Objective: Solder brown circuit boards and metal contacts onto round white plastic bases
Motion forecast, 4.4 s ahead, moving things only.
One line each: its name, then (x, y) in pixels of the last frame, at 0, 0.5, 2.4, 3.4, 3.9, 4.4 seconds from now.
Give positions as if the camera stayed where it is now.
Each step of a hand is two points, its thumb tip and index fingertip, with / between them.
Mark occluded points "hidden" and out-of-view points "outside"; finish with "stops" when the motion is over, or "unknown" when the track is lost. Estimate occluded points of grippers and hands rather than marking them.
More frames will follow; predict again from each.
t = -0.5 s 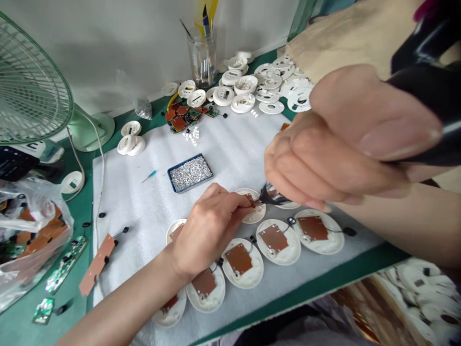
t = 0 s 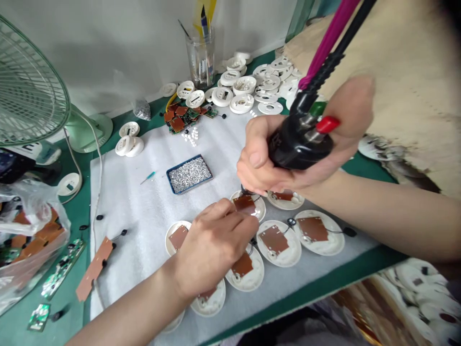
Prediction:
black electric screwdriver with red and green switches: (294, 146) hidden hidden (283, 178) (279, 185) hidden
left hand: (243, 222)/(257, 226) (248, 208)/(252, 211) (208, 239)/(215, 238) (210, 241)/(218, 223) (218, 231)/(216, 231) (218, 227)/(218, 229)

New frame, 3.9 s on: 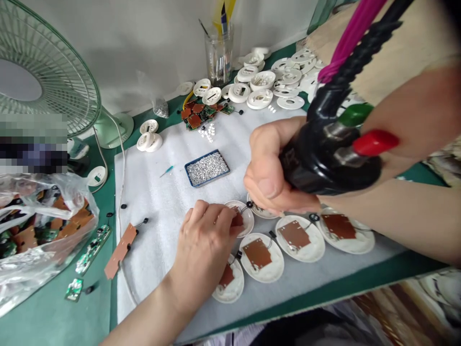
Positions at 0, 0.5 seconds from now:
right hand: (299, 116)/(271, 199) (316, 108)/(278, 214)

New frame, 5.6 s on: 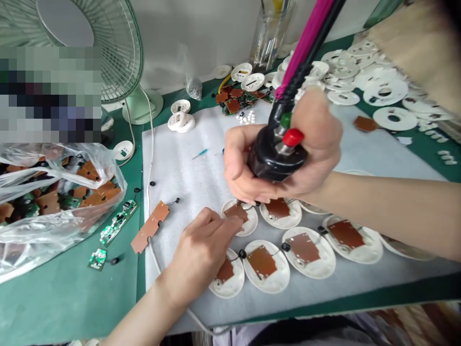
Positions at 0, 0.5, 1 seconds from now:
black electric screwdriver with red and green switches: (272, 159) (281, 170) hidden

